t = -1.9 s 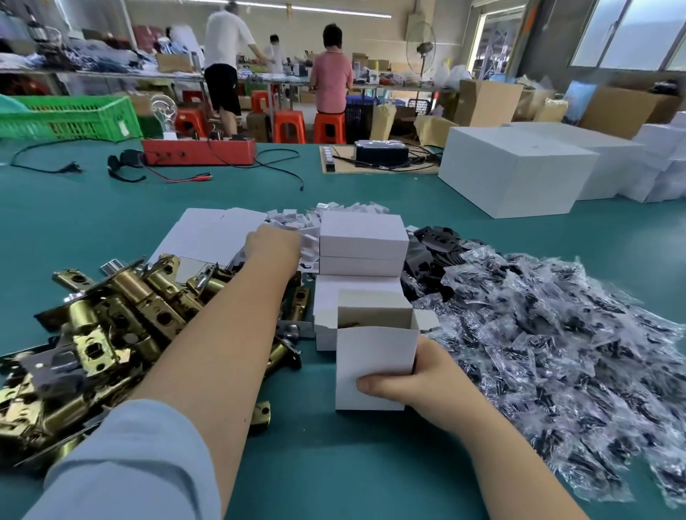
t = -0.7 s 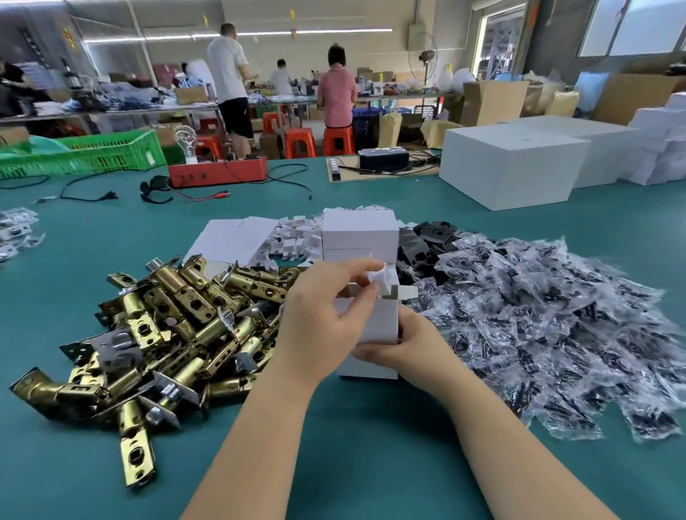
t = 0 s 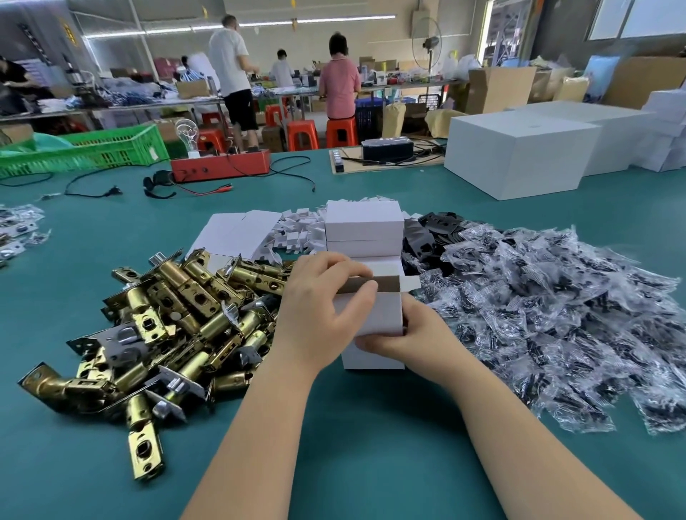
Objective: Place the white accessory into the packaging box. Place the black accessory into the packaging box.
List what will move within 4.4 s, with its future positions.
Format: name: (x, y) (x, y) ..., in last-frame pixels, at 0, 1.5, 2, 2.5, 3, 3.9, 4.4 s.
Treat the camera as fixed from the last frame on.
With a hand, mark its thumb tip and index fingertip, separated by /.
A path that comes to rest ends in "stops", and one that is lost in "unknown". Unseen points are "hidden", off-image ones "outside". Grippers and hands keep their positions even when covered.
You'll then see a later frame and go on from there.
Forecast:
black strike plate: hidden hidden hidden (437, 190) (371, 261) (379, 259) (405, 253)
left hand: (368, 278)/(371, 274) (362, 276)/(373, 275) (362, 278)/(372, 277) (363, 276)/(377, 276) (361, 261)/(370, 253) (362, 263)/(366, 248) (419, 297)/(343, 256)
right hand: (359, 336)/(363, 307) (443, 265)/(433, 265) (432, 256)/(428, 256) (461, 185)/(455, 189) (396, 241)/(384, 253) (380, 260)/(375, 236) (409, 249)/(426, 236)

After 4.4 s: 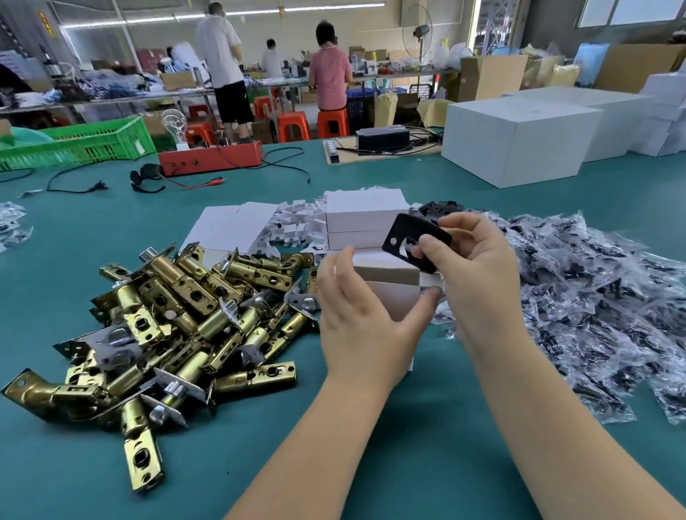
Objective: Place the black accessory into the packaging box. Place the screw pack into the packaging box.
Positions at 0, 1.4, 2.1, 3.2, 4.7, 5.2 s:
clear bag of black screws: hidden hidden (429, 298) (422, 237) hidden hidden
left hand: (431, 288)/(349, 247) (428, 299)/(358, 245) (374, 273)/(363, 284) (368, 265)/(375, 245) (345, 264)/(357, 259) (325, 285)/(341, 252)
right hand: (419, 237)/(438, 224) (389, 261)/(394, 295) (417, 312)/(424, 290) (446, 224)/(439, 206) (372, 269)/(382, 278) (384, 254)/(396, 285)

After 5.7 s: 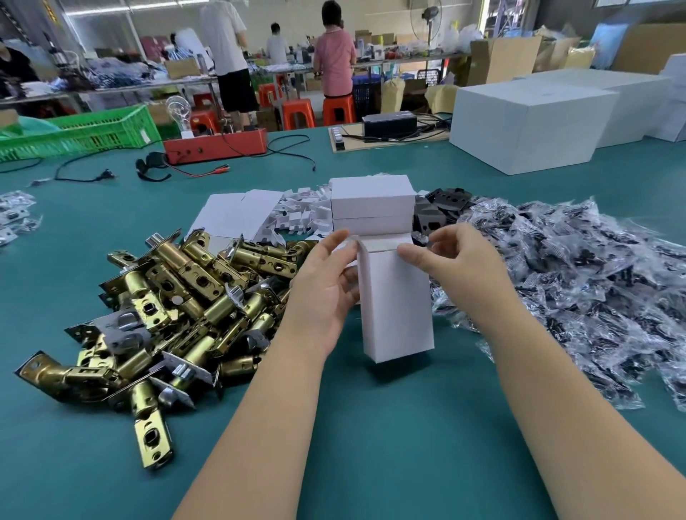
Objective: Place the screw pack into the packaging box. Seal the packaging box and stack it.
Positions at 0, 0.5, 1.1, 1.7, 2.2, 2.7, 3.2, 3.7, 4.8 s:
small white cardboard box: (397, 302) (390, 309) (390, 307) (390, 305) (392, 306) (391, 304) (391, 309) (385, 303) (354, 239)
left hand: (356, 240)/(353, 230) (361, 266)/(368, 216) (381, 264)/(384, 246) (371, 249)/(385, 238) (364, 245)/(378, 238) (366, 251)/(376, 241) (372, 259)/(384, 248) (372, 266)/(377, 243) (314, 236)/(316, 224)
right hand: (397, 245)/(424, 237) (409, 249)/(422, 199) (393, 270)/(389, 256) (398, 246)/(392, 241) (401, 243)/(395, 244) (399, 241)/(392, 239) (394, 259)/(392, 248) (383, 263)/(375, 243) (372, 276)/(398, 210)

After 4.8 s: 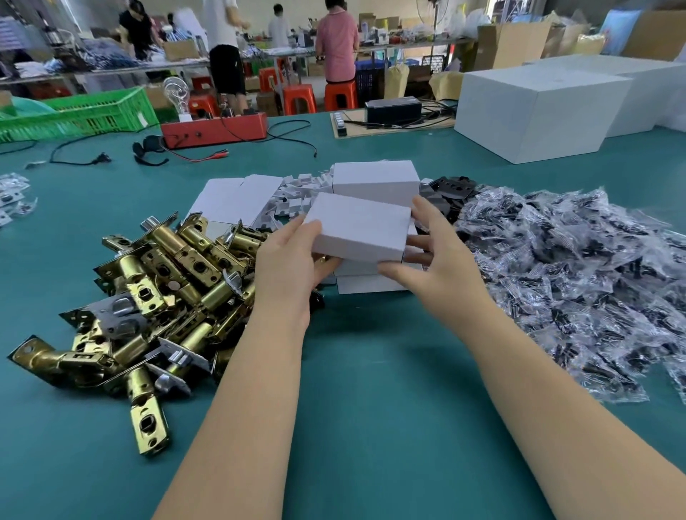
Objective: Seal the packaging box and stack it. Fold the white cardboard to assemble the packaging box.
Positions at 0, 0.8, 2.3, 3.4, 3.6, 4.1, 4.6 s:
small white cardboard box: (357, 226) (377, 228) (376, 222) stops
small white cardboard box: (237, 199) (237, 199) (231, 197) (229, 188) (255, 140) (382, 222) (382, 269)
left hand: (316, 222)/(318, 211) (336, 252)/(344, 251) (277, 221)/(270, 215) (236, 192)/(244, 187) (221, 133)/(234, 116) (339, 257)/(327, 198) (443, 319)/(357, 240)
right hand: (375, 265)/(402, 197) (407, 248)/(418, 204) (399, 258)/(417, 219) (401, 253)/(407, 231) (407, 239)/(415, 218) (411, 235)/(401, 229) (414, 261)/(373, 264)

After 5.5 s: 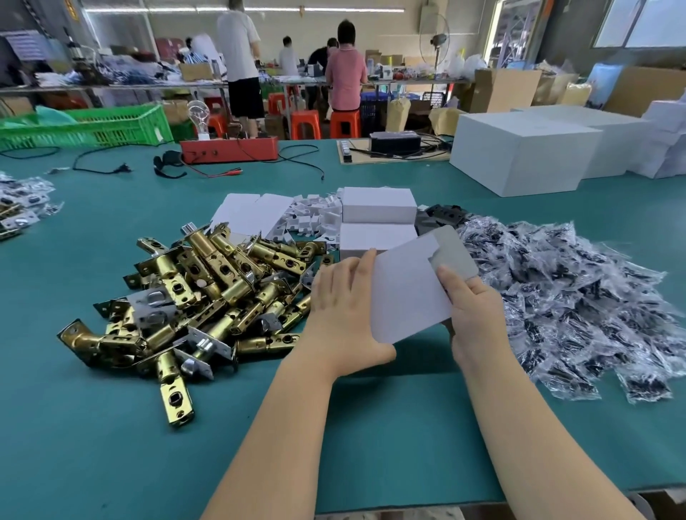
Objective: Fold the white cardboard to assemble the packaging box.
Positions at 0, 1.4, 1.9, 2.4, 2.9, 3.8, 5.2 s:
small white cardboard box: (394, 293) (386, 293) (375, 290) (371, 282) (377, 295) (400, 288) (414, 347)
left hand: (396, 340)/(371, 245) (423, 336)/(378, 239) (401, 322)/(376, 241) (393, 263)/(367, 261) (341, 247)/(338, 290) (383, 264)/(393, 286) (379, 296)/(395, 277)
right hand: (436, 265)/(433, 275) (418, 285)/(402, 277) (408, 289)/(404, 273) (377, 303)/(381, 278) (405, 270)/(416, 307) (430, 254)/(447, 235) (400, 294)/(387, 282)

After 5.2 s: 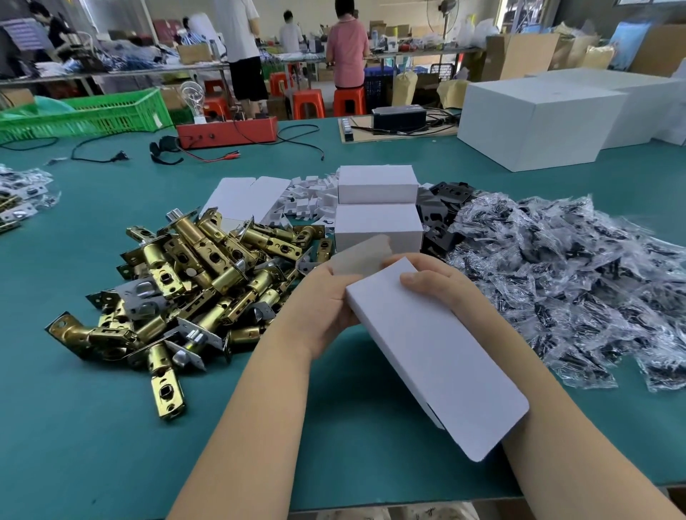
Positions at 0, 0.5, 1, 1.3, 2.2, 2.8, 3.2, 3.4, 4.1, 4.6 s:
small white cardboard box: (416, 338) (416, 328) (389, 237) (393, 248) (394, 251) (417, 245) (400, 251) (407, 249) (399, 247) (380, 272)
left hand: (378, 283)/(395, 262) (375, 270)/(393, 252) (326, 236)/(342, 216) (324, 224)/(335, 212) (351, 236)/(322, 201) (341, 232)/(334, 214) (330, 225)/(348, 212) (337, 228)/(356, 216) (337, 237)/(358, 243) (360, 270)/(375, 273)
right hand: (400, 280)/(386, 268) (400, 257)/(402, 272) (420, 245)/(420, 239) (422, 258)/(422, 246) (416, 275)/(415, 251) (439, 262)/(435, 248) (420, 265)/(412, 254) (421, 267)/(415, 255) (499, 224)/(439, 222) (380, 292)/(378, 254)

